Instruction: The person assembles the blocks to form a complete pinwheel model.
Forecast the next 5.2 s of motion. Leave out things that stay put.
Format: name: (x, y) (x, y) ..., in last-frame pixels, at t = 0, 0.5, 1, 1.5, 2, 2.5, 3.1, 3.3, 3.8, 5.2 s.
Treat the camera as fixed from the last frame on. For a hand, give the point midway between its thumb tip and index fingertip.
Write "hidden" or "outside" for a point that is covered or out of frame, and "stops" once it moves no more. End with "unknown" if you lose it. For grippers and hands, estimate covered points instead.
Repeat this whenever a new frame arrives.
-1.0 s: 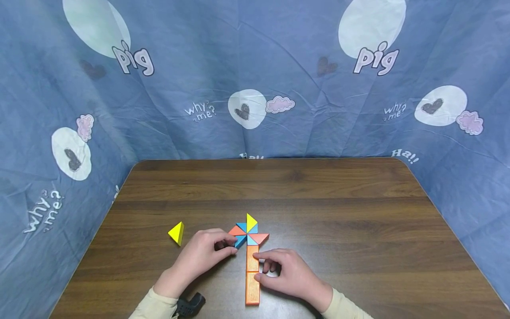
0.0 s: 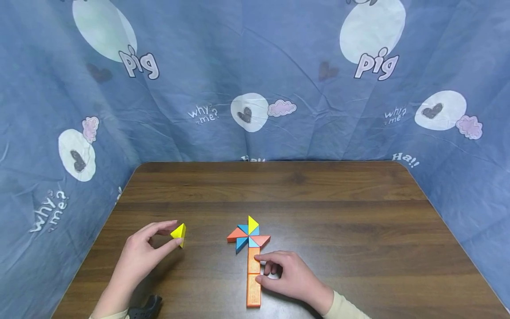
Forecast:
yellow triangular block: (179, 233) (179, 233) (179, 234) (179, 234) (180, 233) (200, 238) (221, 246) (226, 249) (233, 252) (240, 256)
left hand: (174, 230) (168, 235) (173, 236) (173, 236) (173, 236) (192, 241) (213, 252) (218, 255) (226, 258) (233, 261)

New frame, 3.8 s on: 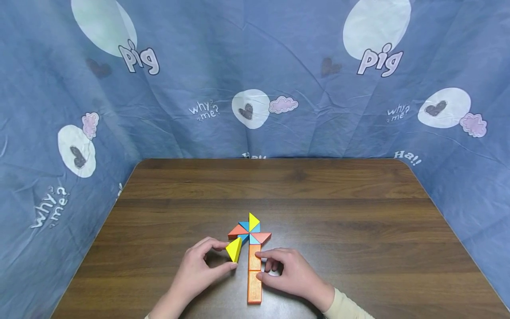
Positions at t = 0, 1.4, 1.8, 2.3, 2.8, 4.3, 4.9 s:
yellow triangular block: (234, 250) (240, 253) (240, 253) (240, 253) (240, 254) (244, 249) (245, 249)

